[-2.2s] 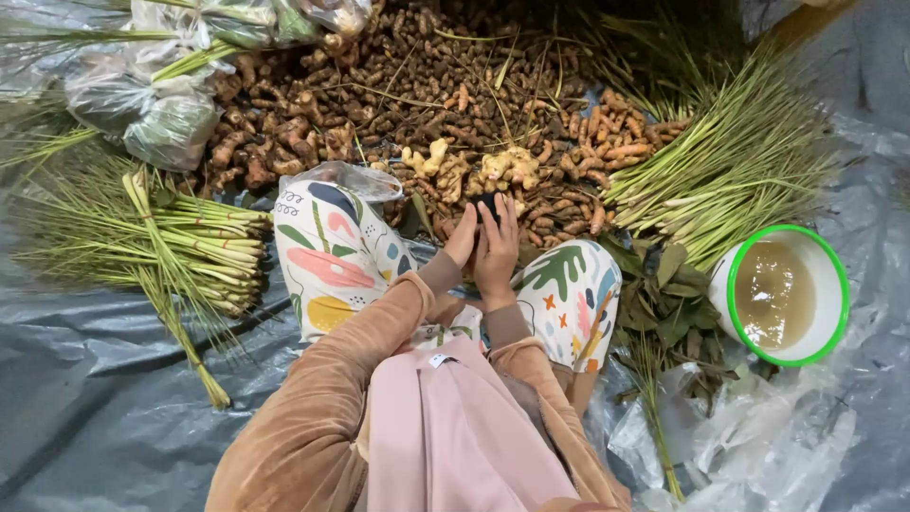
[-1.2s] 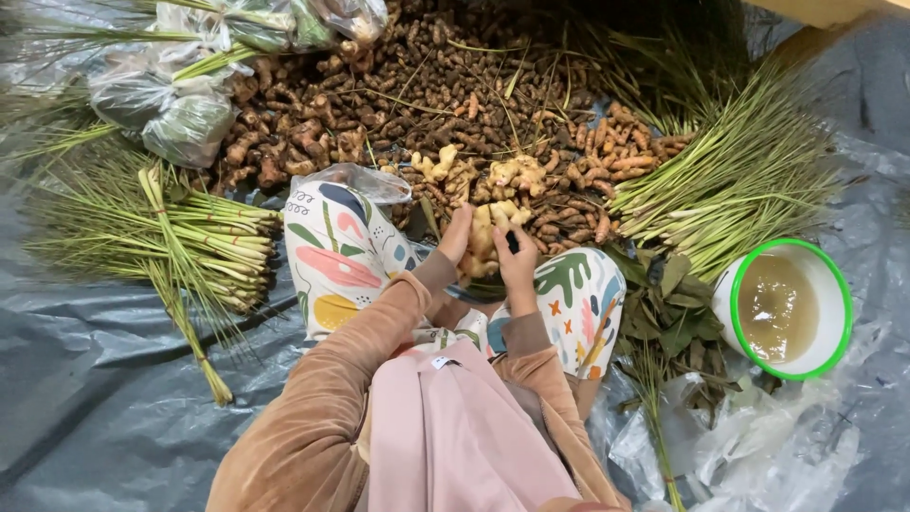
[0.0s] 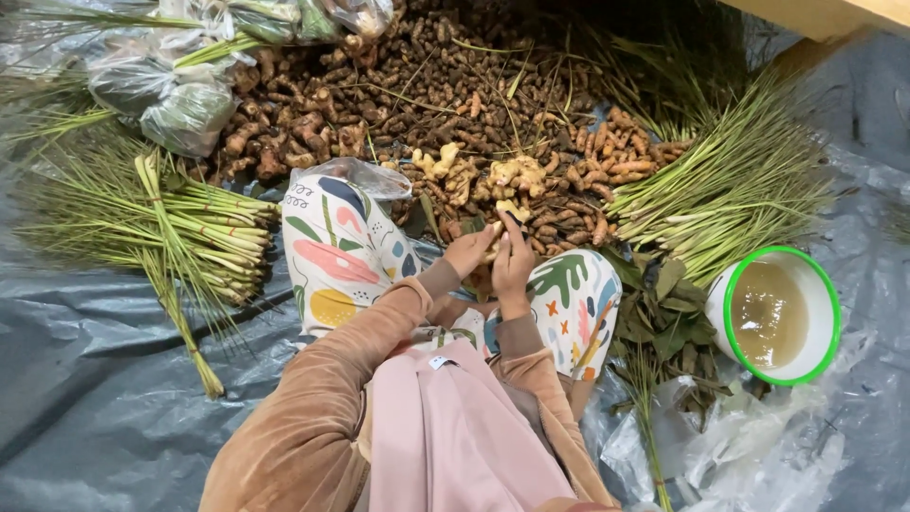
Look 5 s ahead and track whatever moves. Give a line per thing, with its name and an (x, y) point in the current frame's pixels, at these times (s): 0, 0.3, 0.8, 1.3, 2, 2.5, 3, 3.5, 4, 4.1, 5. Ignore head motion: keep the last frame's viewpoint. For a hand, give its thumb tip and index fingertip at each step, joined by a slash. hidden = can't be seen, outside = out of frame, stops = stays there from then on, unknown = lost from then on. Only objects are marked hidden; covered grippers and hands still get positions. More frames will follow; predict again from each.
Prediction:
black cloth: (519, 238) (529, 241) (505, 239) (482, 257) (491, 236) (490, 242) (471, 247) (497, 232) (538, 244) (517, 240) (456, 224)
large knobbly pale ginger root: (495, 242) (478, 227) (479, 233) (452, 219) (477, 228) (476, 235) (461, 246) (480, 255) (472, 235) (473, 230) (456, 214)
left hand: (497, 225)/(496, 234) (466, 196)/(469, 206) (466, 204)/(470, 209) (435, 188)/(437, 198) (476, 199)/(479, 210) (471, 208)/(473, 233) (472, 215)/(464, 227) (491, 215)/(490, 229) (472, 195)/(478, 213) (468, 195)/(481, 213) (440, 211)/(466, 216)
right hand: (510, 234)/(503, 213) (545, 223)/(540, 215) (510, 227)/(503, 223) (478, 238)/(473, 259) (486, 228)/(496, 214) (480, 235)/(492, 226) (464, 245)/(465, 244) (488, 233)/(493, 209) (552, 234)/(557, 229) (526, 231)/(528, 221) (466, 236)/(468, 207)

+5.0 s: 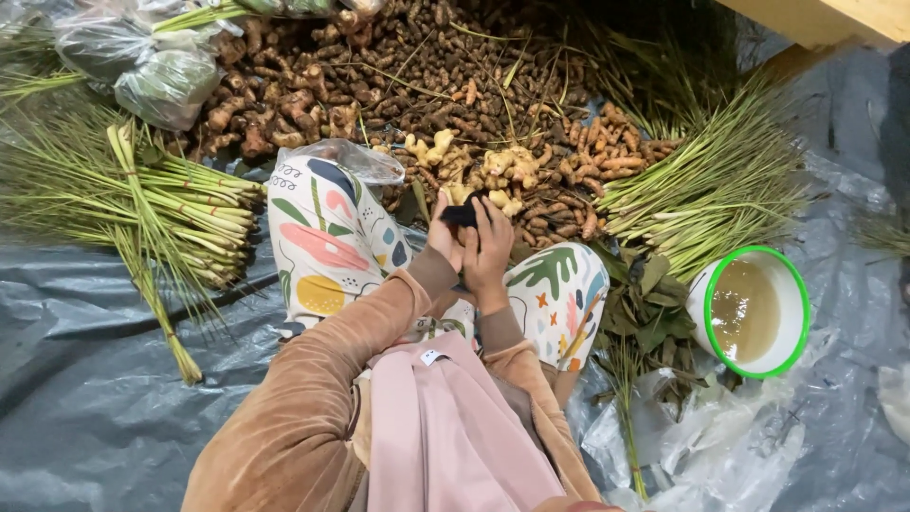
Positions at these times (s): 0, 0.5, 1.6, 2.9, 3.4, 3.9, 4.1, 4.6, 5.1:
black cloth: (461, 215) (499, 228) (499, 230) (487, 247) (487, 241) (496, 247) (485, 248) (524, 242) (498, 235)
large knobbly pale ginger root: (456, 203) (467, 213) (467, 209) (462, 202) (480, 200) (492, 221) (485, 220) (472, 214) (473, 225)
left hand: (437, 200)/(463, 205) (436, 180)/(465, 184) (449, 182)/(460, 185) (475, 189)/(454, 180) (467, 179)/(492, 190) (480, 186)/(493, 217) (470, 189)/(492, 215) (450, 169)/(500, 190) (458, 184)/(495, 204)
right hand: (471, 227)/(474, 198) (522, 234)/(517, 217) (489, 220)/(498, 209) (485, 235)/(483, 219) (491, 236)/(493, 212) (490, 235)/(499, 229) (479, 234)/(483, 231) (537, 231)/(544, 226) (500, 226)/(495, 224)

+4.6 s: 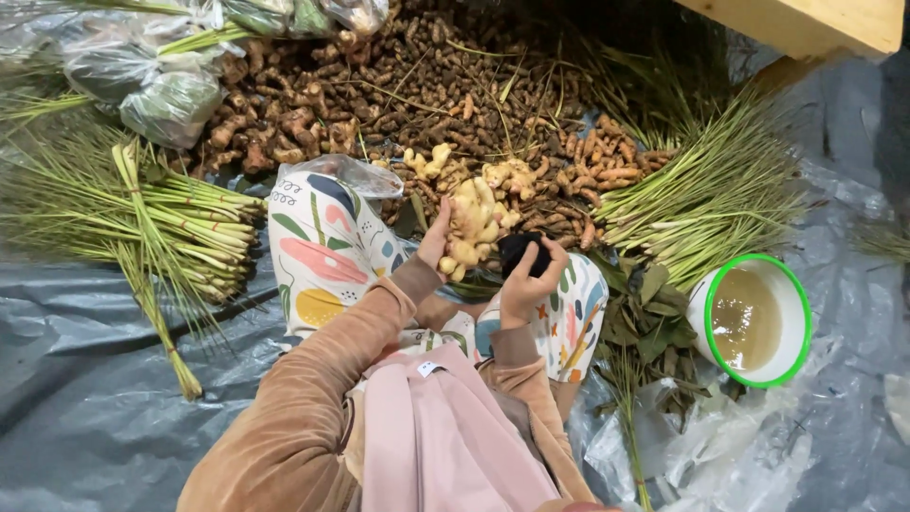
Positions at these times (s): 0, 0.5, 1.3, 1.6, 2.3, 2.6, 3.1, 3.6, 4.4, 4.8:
black cloth: (522, 253) (495, 246) (523, 253) (534, 257) (542, 249) (517, 243) (507, 254) (484, 247) (500, 248) (528, 251)
large knobbly pale ginger root: (471, 226) (471, 236) (487, 268) (493, 267) (486, 245) (484, 250) (471, 252) (468, 262) (485, 243) (488, 253)
left hand: (449, 182)/(498, 202) (457, 197)/(492, 216) (485, 229)/(499, 248) (481, 243)/(504, 271) (485, 240)/(479, 225) (498, 253)/(479, 228) (486, 251)/(475, 234) (473, 224)/(474, 225) (482, 230)/(492, 223) (471, 221)/(494, 230)
right hand: (534, 243)/(541, 238) (498, 238)/(493, 236) (534, 249)/(529, 236) (546, 249)/(545, 239) (556, 246)/(558, 236) (520, 245)/(516, 236) (511, 256)/(501, 247) (489, 250)/(481, 232) (494, 236)/(500, 242) (531, 235)/(532, 239)

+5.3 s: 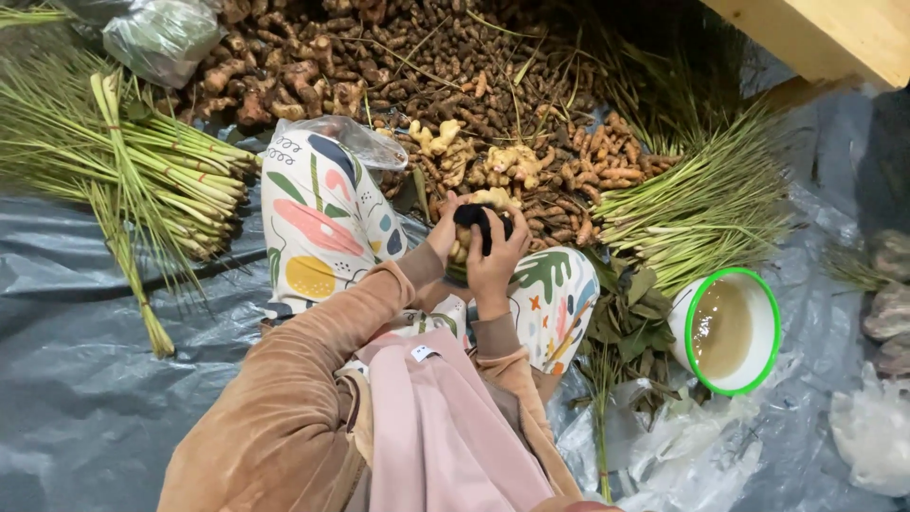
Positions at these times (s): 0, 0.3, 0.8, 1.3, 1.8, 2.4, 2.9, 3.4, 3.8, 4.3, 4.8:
black cloth: (481, 222) (473, 224) (489, 230) (486, 221) (480, 225) (461, 236) (498, 224) (528, 227) (531, 230) (565, 254) (521, 263)
large knobbly pale ginger root: (479, 216) (479, 210) (477, 219) (477, 216) (474, 212) (467, 200) (481, 188) (486, 204) (494, 237) (503, 240) (501, 273)
left hand: (452, 186)/(479, 192) (451, 175)/(465, 182) (475, 186)/(482, 196) (455, 186)/(477, 191) (456, 191)/(477, 189) (439, 177)/(460, 199) (451, 185)/(455, 172) (471, 191)/(474, 188) (498, 223)/(501, 218) (508, 244)/(508, 230) (506, 281)/(506, 260)
right hand: (473, 223)/(483, 208) (467, 230)/(473, 224) (478, 230)/(501, 205) (492, 223)/(487, 202) (470, 224)/(478, 208) (454, 238)/(454, 228) (487, 233)/(492, 214) (523, 235)/(527, 215) (538, 237)/(542, 213) (577, 253)/(583, 236) (531, 237)/(522, 252)

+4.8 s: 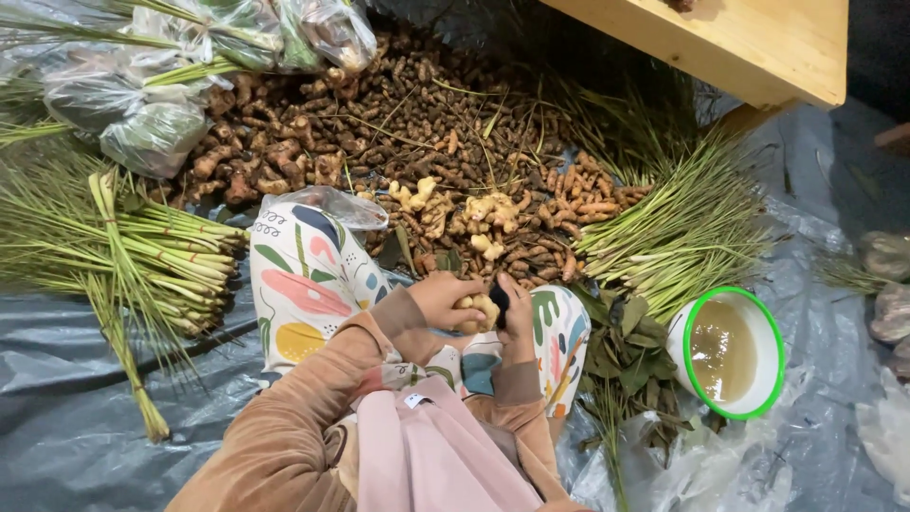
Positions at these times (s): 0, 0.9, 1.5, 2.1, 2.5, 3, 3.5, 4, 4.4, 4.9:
black cloth: (499, 299) (514, 290) (483, 289) (524, 286) (475, 274) (501, 286) (487, 287) (441, 297) (487, 288) (441, 297)
large knobbly pale ginger root: (478, 310) (496, 297) (475, 264) (468, 262) (459, 259) (470, 277) (458, 284) (444, 301) (454, 314) (439, 245)
left hand: (483, 317)/(482, 297) (515, 305)/(507, 277) (472, 254)/(475, 247) (444, 234)/(465, 230) (438, 243)/(452, 235) (444, 236)/(468, 243) (441, 255)/(436, 260) (441, 269)/(463, 278) (455, 276)/(475, 283) (421, 213)/(451, 228)
right hand: (505, 274)/(498, 289) (531, 279)/(515, 283) (504, 275)/(501, 259) (540, 282)/(538, 268) (481, 273)/(484, 250) (527, 269)/(505, 256) (474, 281)/(483, 272) (435, 301)/(444, 268) (494, 278)/(496, 265) (431, 291)/(443, 261)

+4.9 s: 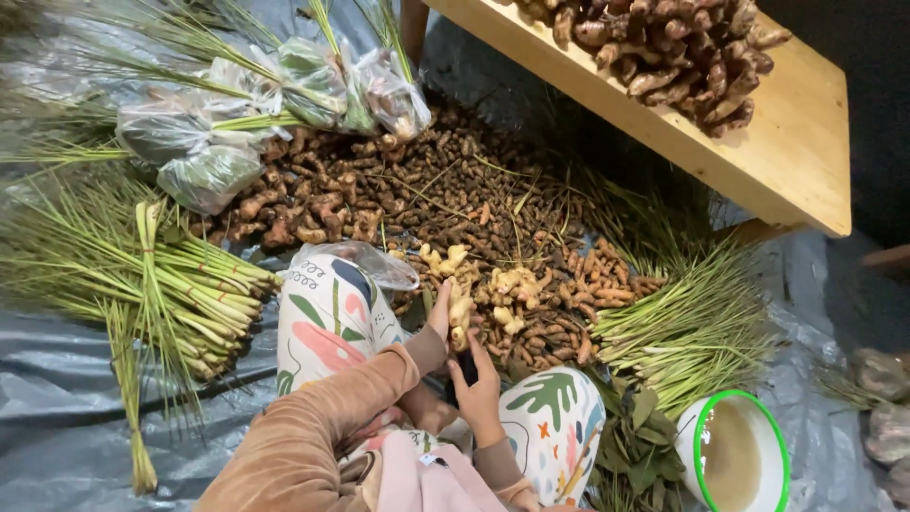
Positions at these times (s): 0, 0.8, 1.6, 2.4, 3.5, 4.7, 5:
black cloth: (462, 373) (508, 213) outside (513, 369) (563, 339) (529, 318) (520, 312)
large knobbly pale ginger root: (458, 313) (510, 151) outside hidden hidden hidden hidden
small pale ginger piece: (455, 256) (455, 256) (455, 256) hidden (468, 254) (497, 319) (498, 311)
left hand: (445, 280)/(471, 297) (491, 261)/(500, 261) (485, 256)/(494, 257) (486, 260)/(492, 264) (471, 270)/(462, 254) (494, 316)/(493, 310) (493, 298)/(492, 305)
right hand: (452, 365)/(468, 335) (503, 190)/(523, 165) outside (505, 367)/(521, 339) (593, 325)/(573, 318) (509, 314)/(500, 316) (520, 303)/(512, 311)

